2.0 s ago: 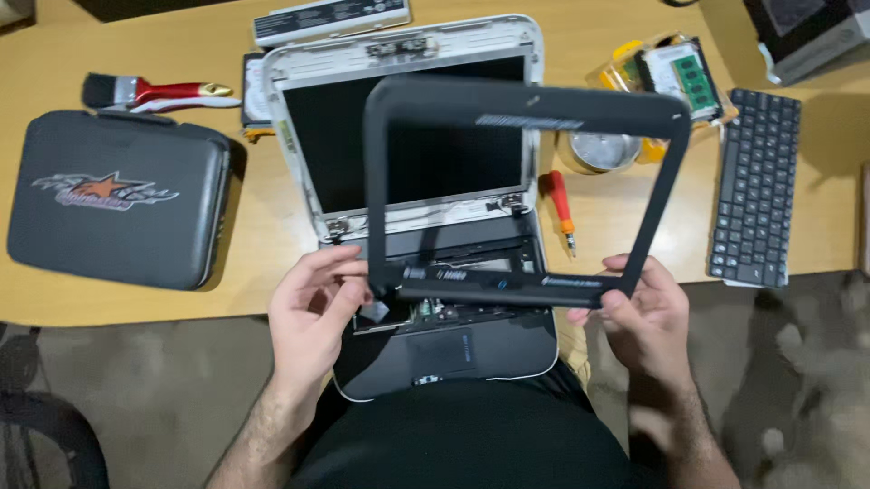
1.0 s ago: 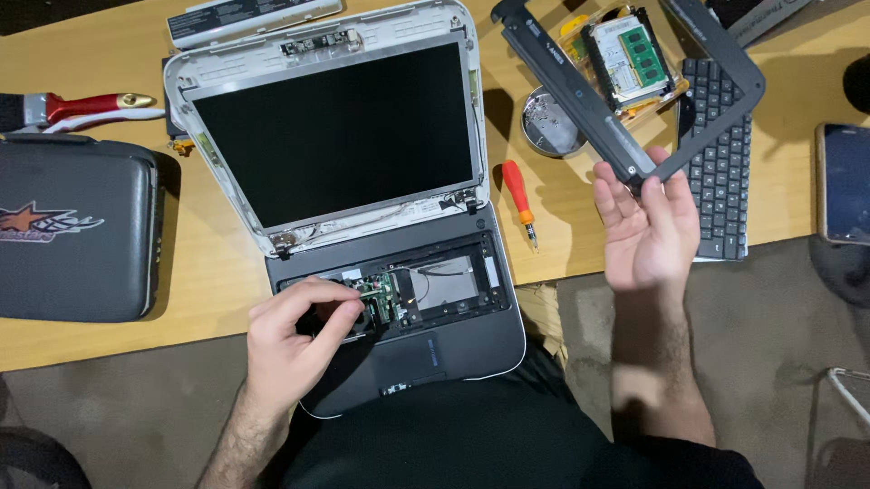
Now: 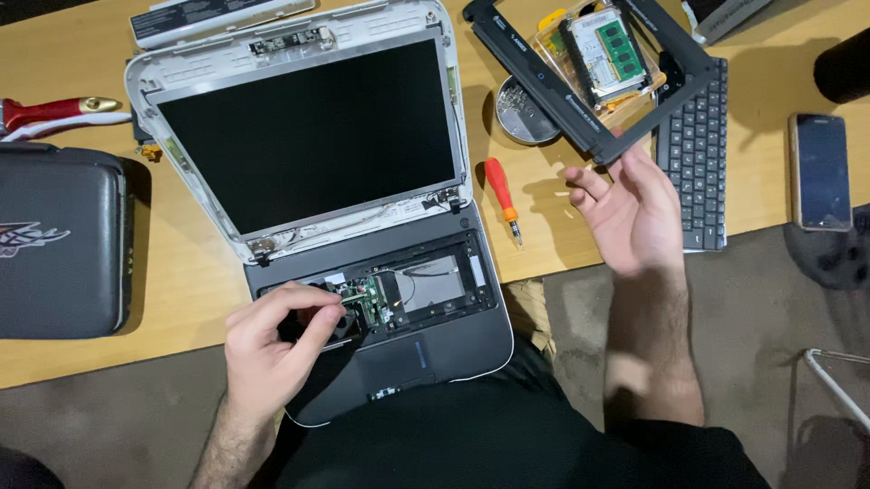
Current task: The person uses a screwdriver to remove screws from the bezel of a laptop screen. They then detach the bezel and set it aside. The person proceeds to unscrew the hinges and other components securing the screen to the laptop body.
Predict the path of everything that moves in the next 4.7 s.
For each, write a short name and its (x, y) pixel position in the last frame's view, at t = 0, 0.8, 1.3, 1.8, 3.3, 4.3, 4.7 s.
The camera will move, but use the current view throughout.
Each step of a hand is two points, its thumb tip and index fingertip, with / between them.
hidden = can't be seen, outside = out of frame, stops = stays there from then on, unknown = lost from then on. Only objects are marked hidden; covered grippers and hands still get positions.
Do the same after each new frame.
black screen bezel: (536, 82) (535, 89) (508, 126) stops
red and orange screwdriver: (503, 197) (503, 197) (503, 197) (534, 203) (526, 213) (522, 216) (518, 216)
partly disassembled laptop: (356, 234) (356, 234) (356, 234) (356, 234) (382, 262) stops
left hand: (339, 307)/(335, 305) (330, 307)/(326, 307) (304, 307)/(294, 326) (223, 289)/(181, 252) (280, 265)/(249, 217) (278, 269)/(252, 217) (275, 260)/(252, 219)
right hand: (624, 154)/(607, 132) (591, 174)/(603, 134) (525, 200)/(532, 179) (529, 192)/(523, 196) (523, 207)/(518, 199) (520, 209)/(505, 190) (517, 210)/(504, 192)

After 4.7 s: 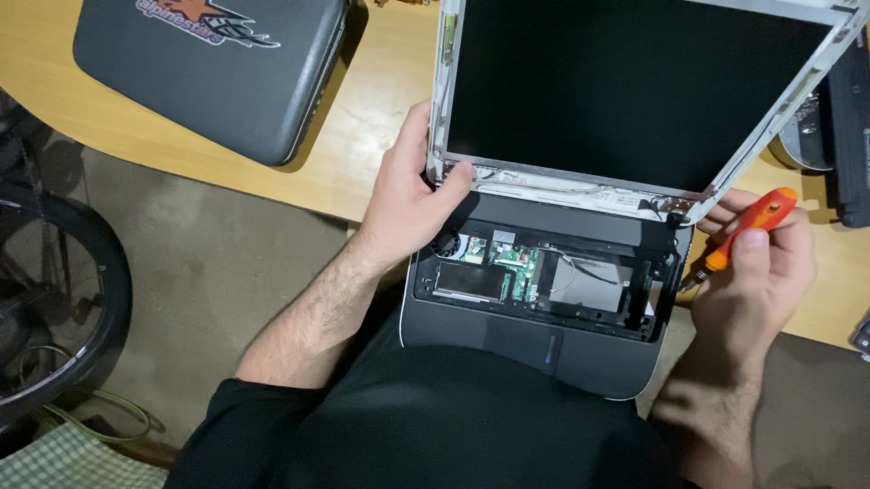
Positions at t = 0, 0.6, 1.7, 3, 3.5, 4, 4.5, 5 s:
red and orange screwdriver: (741, 236) (737, 236) (737, 236) (524, 177) (508, 179) (511, 178) (515, 178) (521, 177)
left hand: (466, 160)/(463, 105) (470, 168)/(462, 99) (451, 159)/(465, 95) (437, 159)/(459, 105) (436, 159)/(461, 102) (433, 163)/(460, 107) stops
right hand: (750, 229)/(738, 201) (746, 227)/(739, 204) (743, 228)/(734, 205) (495, 185)/(517, 167) (483, 186)/(500, 170) (487, 182)/(504, 168) (489, 179)/(509, 169) (492, 176)/(516, 169)

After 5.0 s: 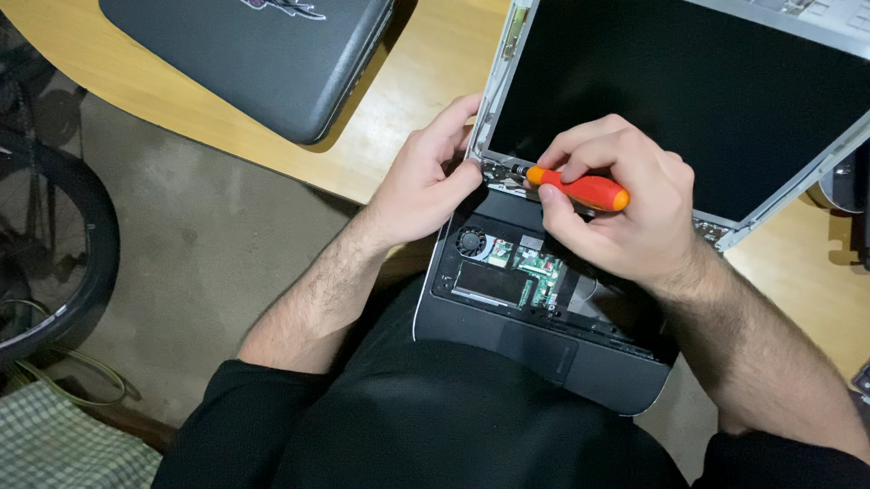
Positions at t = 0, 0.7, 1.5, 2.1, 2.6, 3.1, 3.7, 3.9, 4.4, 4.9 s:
left hand: (475, 164)/(510, 101) (494, 160)/(513, 106) stops
right hand: (538, 181)/(568, 177) (545, 176)/(581, 162) stops

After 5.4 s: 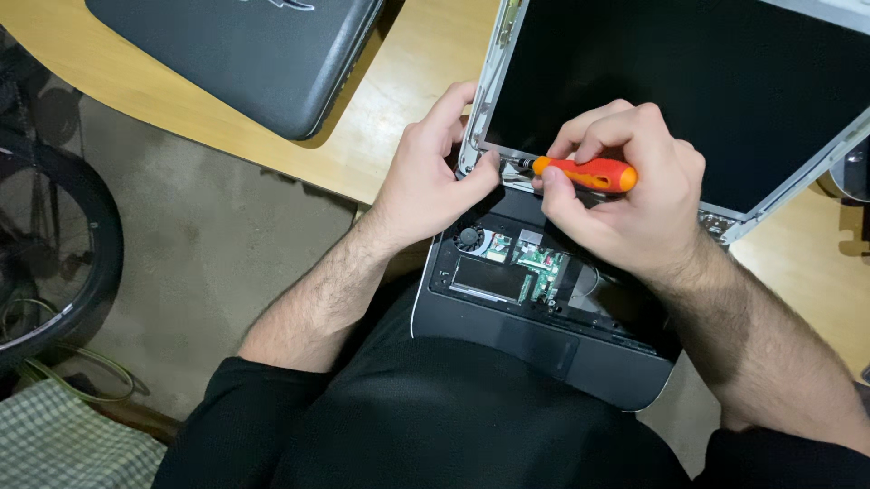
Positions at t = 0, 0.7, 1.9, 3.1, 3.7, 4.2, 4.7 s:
red and orange screwdriver: (574, 171) (577, 176) (845, 278) (845, 293) (813, 280) (826, 283) (836, 286)
left hand: (495, 154)/(508, 98) (495, 164)/(508, 94) (495, 156)/(486, 40) (478, 145)/(471, 42) (478, 145)/(478, 40) (484, 145)/(486, 33) (486, 148)/(488, 34)
right hand: (539, 167)/(581, 158) (542, 173)/(583, 161) (824, 282)/outside (814, 317)/outside (829, 334)/(848, 307) outside/(852, 301) outside

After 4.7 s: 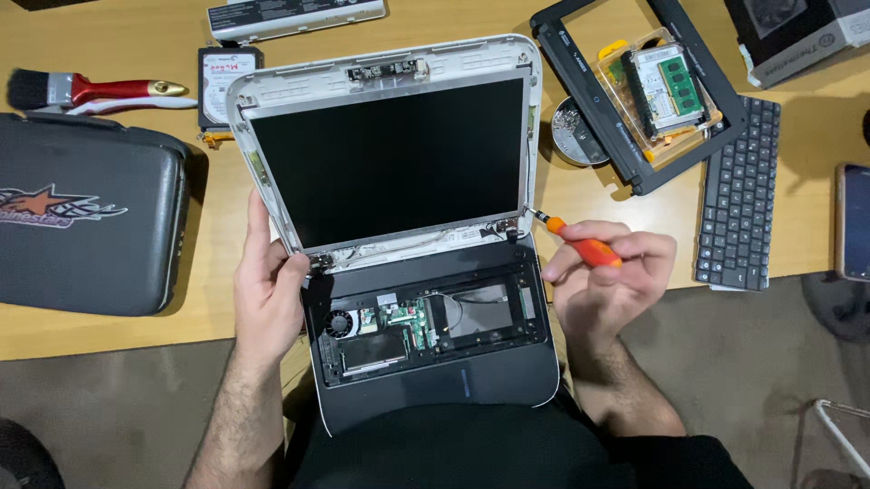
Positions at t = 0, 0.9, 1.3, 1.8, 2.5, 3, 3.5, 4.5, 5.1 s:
red and orange screwdriver: (578, 239) (581, 228) (609, 228) (613, 192) (619, 189) (620, 193) (497, 263) (298, 314) (299, 314)
partly disassembled laptop: (416, 257) (416, 256) (417, 256) (419, 255) (418, 253) (418, 254) (412, 254) (392, 266) (394, 265)
left hand: (304, 253)/(257, 178) (305, 252)/(255, 178) (305, 252)/(258, 178) (302, 258)/(259, 192) (307, 254)/(257, 180) (303, 258)/(258, 193) (305, 254)/(293, 201) (300, 260)/(280, 198) (301, 257)/(276, 195)
right hand: (635, 268)/(625, 239) (640, 248)/(623, 216) (672, 249)/(655, 220) (621, 213)/(627, 199) (623, 212)/(631, 198) (636, 213)/(640, 198) (514, 295)/(498, 254) (303, 353)/(294, 336) (303, 357)/(295, 335)

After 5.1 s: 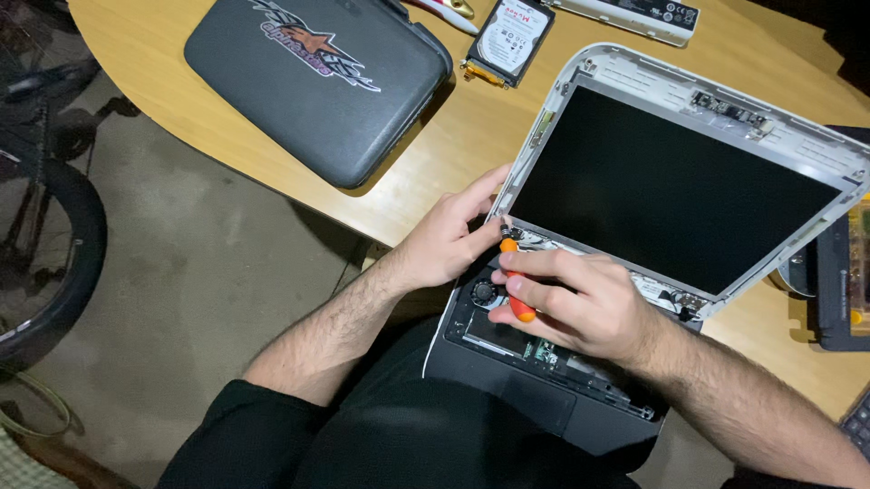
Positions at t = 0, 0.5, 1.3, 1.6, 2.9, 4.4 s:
red and orange screwdriver: (514, 274) (513, 272) (498, 262) (494, 266) (502, 269) (509, 265)
right hand: (493, 311)/(503, 291) (493, 309)/(502, 286) (490, 302)/(485, 284) (481, 313)/(468, 287) (484, 313)/(496, 288) (502, 314)/(488, 285)

